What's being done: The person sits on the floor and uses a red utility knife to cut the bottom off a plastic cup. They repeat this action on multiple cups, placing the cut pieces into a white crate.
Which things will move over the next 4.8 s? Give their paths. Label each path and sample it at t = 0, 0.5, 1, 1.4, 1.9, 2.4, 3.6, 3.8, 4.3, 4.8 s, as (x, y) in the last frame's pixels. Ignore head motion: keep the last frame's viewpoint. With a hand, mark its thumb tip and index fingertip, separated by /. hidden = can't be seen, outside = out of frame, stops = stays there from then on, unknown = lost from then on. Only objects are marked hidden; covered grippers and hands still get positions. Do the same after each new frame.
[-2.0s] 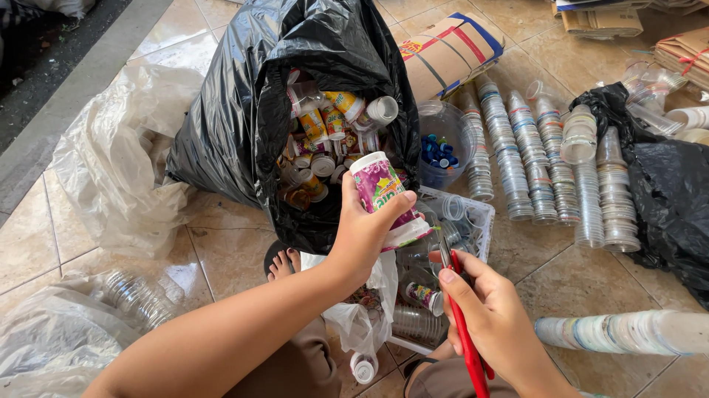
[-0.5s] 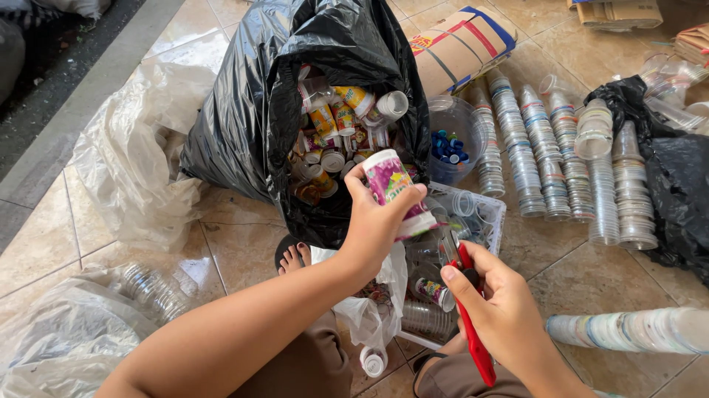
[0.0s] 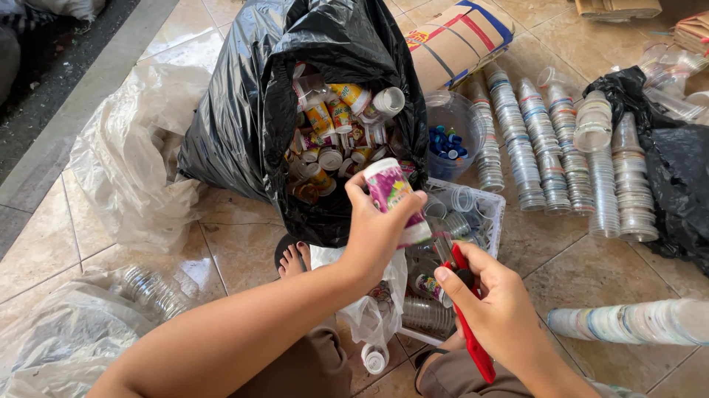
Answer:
left hand: (416, 199)/(376, 173) (391, 184)/(383, 168) (406, 184)/(389, 163) (399, 180)/(373, 163) (382, 177)/(372, 166) (392, 177)/(370, 157) (400, 179)/(364, 158) (403, 190)/(370, 164) (404, 193)/(371, 158) (399, 185)/(358, 154)
right hand: (444, 277)/(440, 254) (452, 272)/(446, 254) (456, 267)/(441, 256) (446, 279)/(435, 261) (448, 274)/(438, 259) (451, 275)/(436, 261) (445, 281)/(437, 258) (449, 278)/(443, 259) (458, 272)/(443, 251) (451, 273)/(441, 256)

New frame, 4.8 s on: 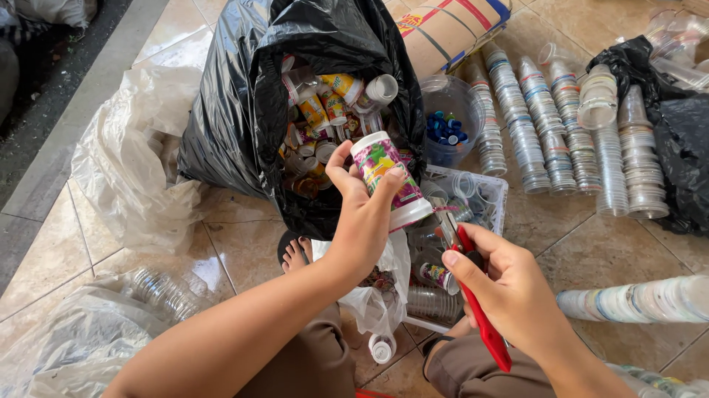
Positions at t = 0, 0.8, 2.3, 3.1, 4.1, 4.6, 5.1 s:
red utility knife: (472, 293) (467, 292) (471, 295) (469, 292) (466, 286) (468, 290) (449, 285)
purple-labelled white plastic cup: (391, 181) (388, 187) (389, 186) (388, 188) (382, 191) (385, 193) (367, 197)
left hand: (392, 174)/(350, 145) (396, 178)/(354, 153) (392, 183)/(364, 149) (394, 182)/(360, 157) (394, 184)/(350, 163) (396, 185)/(352, 167) (372, 187)/(336, 176)
right hand: (451, 261)/(441, 243) (444, 267)/(443, 240) (453, 265)/(435, 248) (450, 263)/(437, 247) (440, 264)/(442, 239) (443, 267)/(445, 240) (422, 265)/(420, 240)

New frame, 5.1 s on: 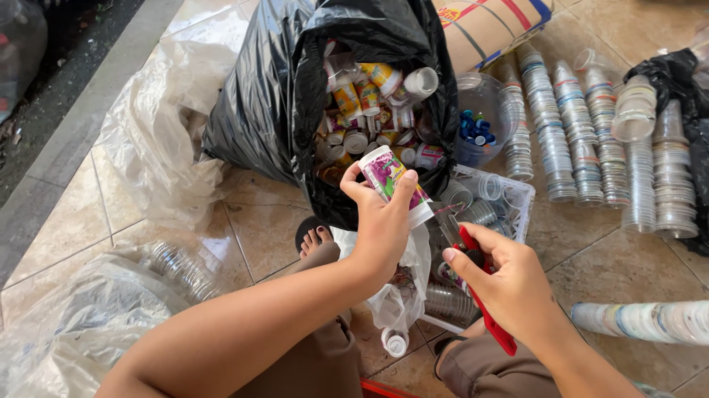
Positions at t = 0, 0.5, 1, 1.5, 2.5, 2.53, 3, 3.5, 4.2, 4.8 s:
red utility knife: (477, 283) (476, 288) (500, 278) (481, 297) (491, 248) (499, 246) (547, 230) (572, 234) (602, 247) (583, 264)
purple-labelled white plastic cup: (397, 188) (380, 182) (407, 190) (425, 191) (360, 197) (366, 214) (396, 322) (376, 323) hidden hidden
purple-labelled white plastic cup: (452, 276) (452, 276) (452, 276) (452, 276) (452, 276) (452, 276) (452, 276) (452, 276) (460, 265) (514, 236)
left hand: (408, 178)/(369, 164) (382, 172)/(348, 161) (424, 210)/(377, 145) (443, 216)/(400, 149) (372, 211)/(353, 173) (372, 237)/(364, 195) (398, 334)/(400, 309) (353, 352)/(367, 328) (433, 279)/(433, 267) (472, 236)/(464, 229)
right hand: (452, 261)/(449, 236) (452, 257)/(434, 248) (463, 272)/(458, 226) (444, 277)/(445, 272) (455, 224)/(455, 196) (464, 220)/(464, 194) (518, 204)/(515, 186) (545, 206)/(540, 189) (571, 211)/(599, 180) (544, 227)/(550, 212)

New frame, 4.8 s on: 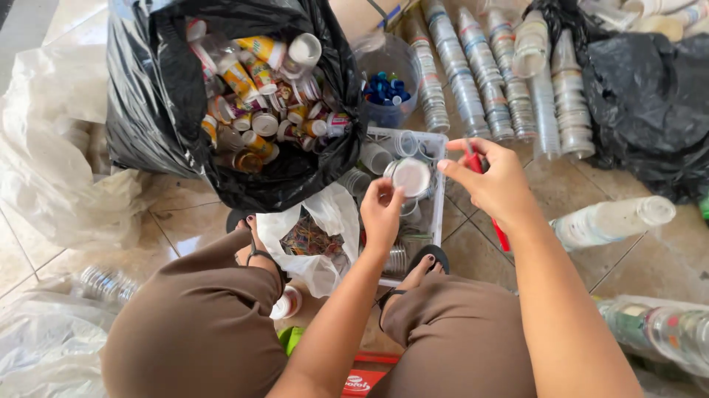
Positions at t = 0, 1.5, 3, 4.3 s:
red utility knife: (484, 193) (426, 225) (406, 275) (403, 262)
purple-labelled white plastic cup: (408, 177) (214, 192) (159, 174) (139, 181)
left hand: (400, 189)/(392, 183) (336, 209)/(362, 199) (309, 204)/(318, 174) (303, 192)/(281, 164)
right hand: (446, 165)/(452, 150) (395, 230)/(402, 221) (389, 240)/(364, 235) (389, 246)/(376, 225)

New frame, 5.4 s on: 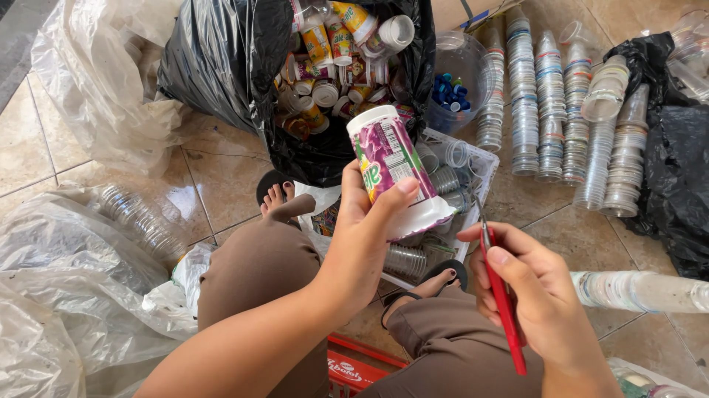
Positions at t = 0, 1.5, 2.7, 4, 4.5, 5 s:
red utility knife: (501, 290) (488, 297) (500, 282) (529, 295) (519, 291) (499, 277)
purple-labelled white plastic cup: (397, 172) (401, 168) (457, 146) (393, 172) (447, 127) (429, 129)
left hand: (402, 190)/(394, 162) (405, 187)/(406, 158) (468, 119)/(474, 137) (414, 149)/(434, 144) (443, 109)/(471, 116) (428, 117)/(451, 124)
right hand: (495, 253)/(465, 236) (479, 255)/(452, 238) (517, 205)/(497, 230) (564, 255)/(538, 241) (535, 206)/(497, 219) (495, 206)/(467, 228)

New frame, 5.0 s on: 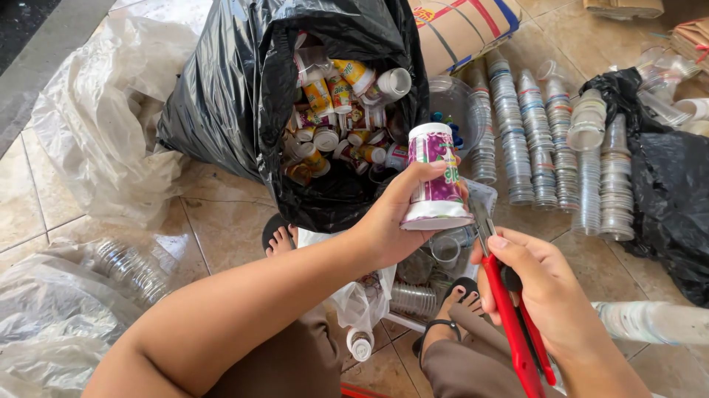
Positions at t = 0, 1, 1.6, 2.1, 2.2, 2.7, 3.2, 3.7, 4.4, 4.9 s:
red utility knife: (510, 304) (468, 279) (477, 285) (488, 285) (491, 288) (501, 292) (496, 295) stops
purple-labelled white plastic cup: (434, 177) (380, 155) (395, 159) (412, 158) (416, 159) (423, 164) (422, 170) (413, 159) stops
left hand: (434, 168)/(452, 171) (375, 146)/(396, 135) (380, 142)/(410, 135) (406, 145)/(426, 144) (410, 146)/(429, 141) (423, 152)/(431, 154) (431, 160)/(431, 155) (421, 153)/(424, 145) (429, 158)/(430, 152) (429, 159)/(424, 139)
right hand: (498, 240)/(476, 261) (455, 217)/(437, 236) (468, 219)/(445, 239) (484, 222)/(462, 239) (488, 221)/(465, 239) (493, 218)/(469, 240) (487, 223)/(464, 244) stops

